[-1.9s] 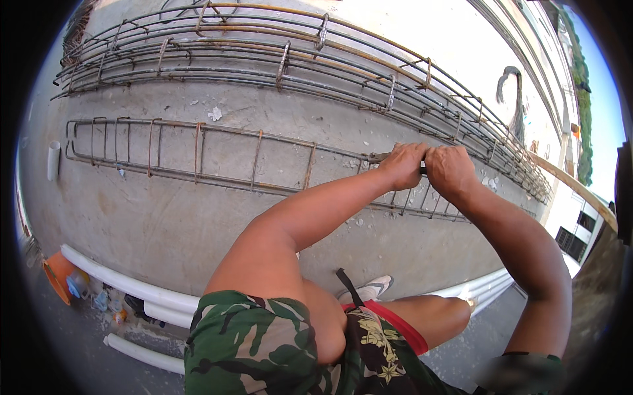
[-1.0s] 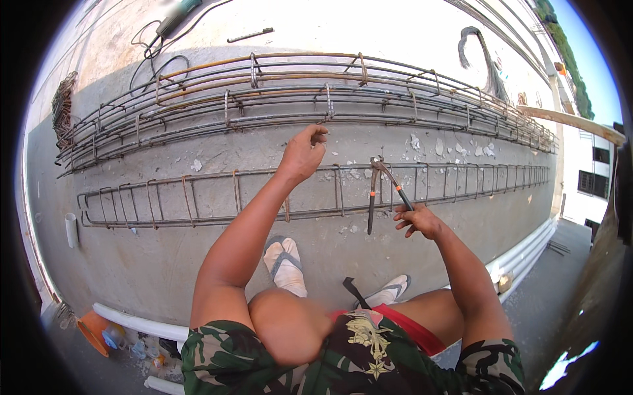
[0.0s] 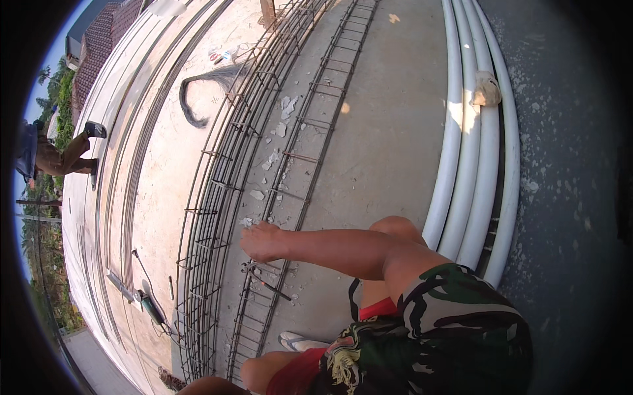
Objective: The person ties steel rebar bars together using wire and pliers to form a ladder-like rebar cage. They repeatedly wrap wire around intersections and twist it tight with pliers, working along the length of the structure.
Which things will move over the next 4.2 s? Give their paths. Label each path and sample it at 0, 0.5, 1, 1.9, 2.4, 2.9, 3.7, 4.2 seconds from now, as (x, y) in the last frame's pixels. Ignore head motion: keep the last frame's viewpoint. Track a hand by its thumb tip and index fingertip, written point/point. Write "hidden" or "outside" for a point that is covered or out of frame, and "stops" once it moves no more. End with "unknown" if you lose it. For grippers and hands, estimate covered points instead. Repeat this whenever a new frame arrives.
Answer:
bundle of grey tie wire: (203, 77) (203, 77) (203, 77) (203, 77) (203, 77) (203, 77) (166, 77) (224, 165)
right hand: (258, 252)/(259, 247) (267, 231)/(270, 227) (307, 193)/(312, 190) (386, 160)/(394, 149) (234, 97)/(236, 79) (232, 83)/(240, 63) (191, 60)/(195, 58) (275, 87)/(273, 85)

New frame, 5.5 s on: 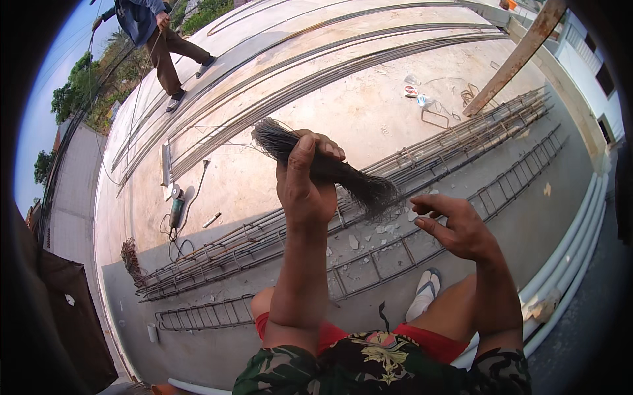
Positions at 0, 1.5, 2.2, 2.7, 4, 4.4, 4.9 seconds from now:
bundle of grey tie wire: (321, 166) (369, 213) (381, 222) (374, 217) (374, 223) (368, 218) (359, 219)
few thin strands of tie wire: hidden hidden (490, 226) (575, 224) (382, 248) (374, 247) (365, 246)
left hand: (297, 139)/(313, 140) (374, 230)/(367, 229) (386, 239)/(378, 236) (377, 233)/(369, 233) (375, 243)/(372, 238) (369, 236)/(365, 233) (360, 238)/(360, 231)
right hand: (420, 222)/(416, 203) (392, 229)/(386, 236) (509, 224)/(495, 225) (578, 224)/(572, 223) (389, 241)/(383, 247) (391, 239)/(380, 243) (376, 240)/(369, 239)

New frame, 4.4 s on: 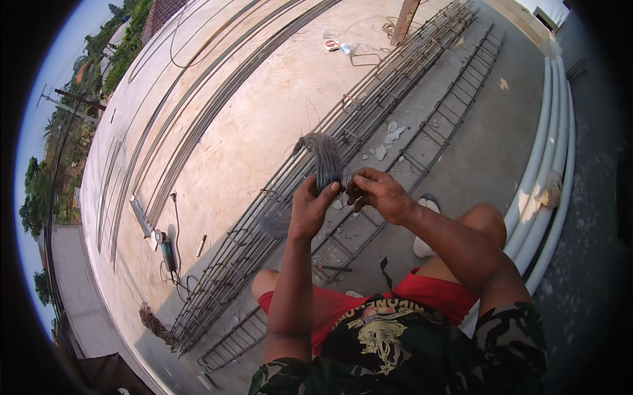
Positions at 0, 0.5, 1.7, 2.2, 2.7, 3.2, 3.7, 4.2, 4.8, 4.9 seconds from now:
bundle of grey tie wire: (328, 168) (319, 172) (311, 170) (313, 170) (285, 171) (321, 188) (330, 187) (339, 187) (338, 183) (338, 181)
few thin strands of tie wire: (347, 192) (337, 194) (446, 129) (482, 174) hidden hidden hidden hidden hidden hidden
left hand: (336, 183)/(333, 183) (327, 187)/(326, 183) (324, 187)/(312, 178) (321, 185)/(316, 184) (291, 196)/(287, 192) (330, 207)/(324, 199) (337, 206)/(327, 200) (347, 210)/(330, 197) (348, 203)/(324, 189) (348, 202)/(326, 189)
right hand: (359, 176)/(351, 185) (344, 184)/(337, 186) outside/(468, 28) (478, 187)/(479, 183) (419, 255)/(419, 255) (359, 202)/(353, 203) (360, 202)/(352, 209) (359, 199)/(354, 206) (361, 196)/(354, 200) (357, 196)/(351, 198)

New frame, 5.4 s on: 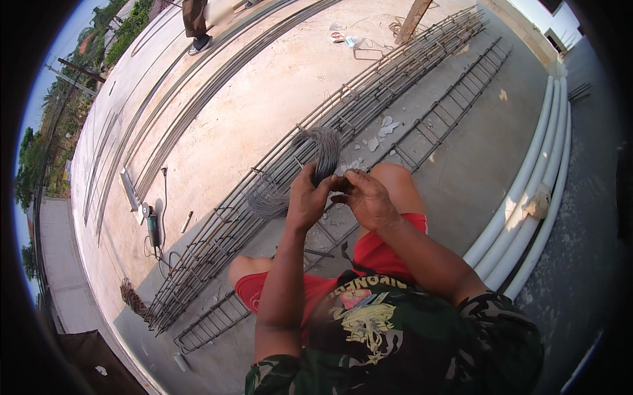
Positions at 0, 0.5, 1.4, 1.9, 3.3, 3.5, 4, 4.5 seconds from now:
few thin strands of tie wire: hidden (495, 148) hidden hidden (492, 84) (430, 154) hidden hidden
right hand: (353, 173)/(343, 177) (552, 100)/(532, 100) (406, 181)/(410, 181) (342, 172)/(336, 176) (493, 90)/(492, 95) (426, 154)/(430, 155) (358, 171)/(355, 174) (358, 174)/(352, 179)

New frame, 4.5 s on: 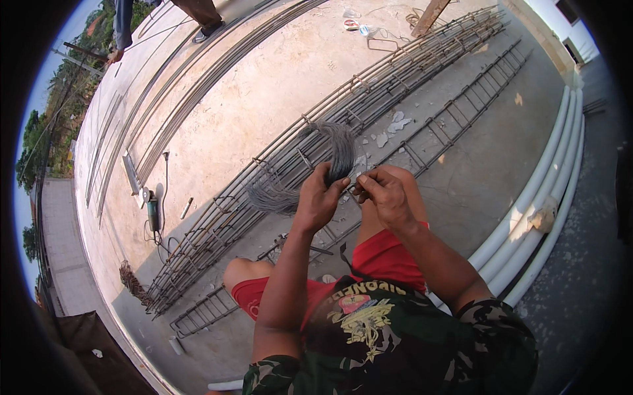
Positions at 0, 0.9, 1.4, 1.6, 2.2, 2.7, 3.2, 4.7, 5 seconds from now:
bundle of grey tie wire: (341, 159) (270, 108) (244, 55) (286, 120) (278, 120) stops
few thin strands of tie wire: hidden (581, 120) (463, 111) (397, 115) (258, 143) hidden hidden (250, 323) (286, 325)
left hand: (345, 180)/(328, 166) (266, 123)/(258, 125) (244, 68)/(236, 60) (291, 127)/(280, 117) (258, 280)/(253, 276) (374, 346)/(373, 355) (338, 356)/(328, 368) (340, 342)/(336, 342) (336, 352)/(336, 349)

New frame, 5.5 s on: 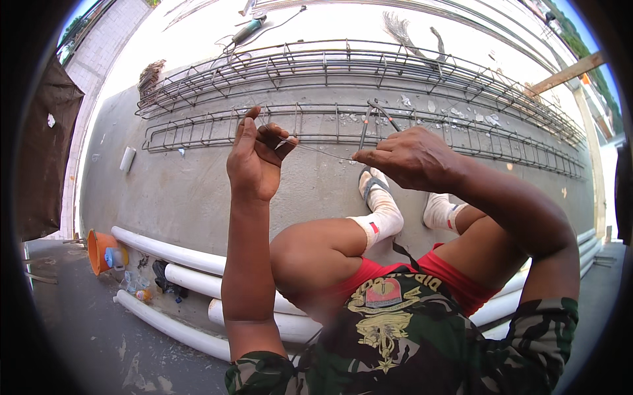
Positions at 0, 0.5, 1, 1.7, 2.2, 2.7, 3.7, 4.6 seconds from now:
few thin strands of tie wire: (331, 155) (356, 110) (356, 117) (391, 74) (410, 105) (432, 115) (436, 96) (419, 103)
left hand: (245, 127)/(260, 114) (244, 127)/(245, 125) (251, 44)/(267, 43) (379, 77)/(390, 86) (409, 105)/(418, 115) (436, 116)/(439, 123) (432, 92)/(432, 101) (412, 104)/(413, 113)
right hand: (384, 162)/(362, 155) (391, 129)/(373, 120) (405, 140)/(394, 138) (418, 66)/(401, 48) (425, 80)/(413, 77) (439, 93)/(425, 87) (447, 85)/(446, 97) (433, 101)/(433, 104)

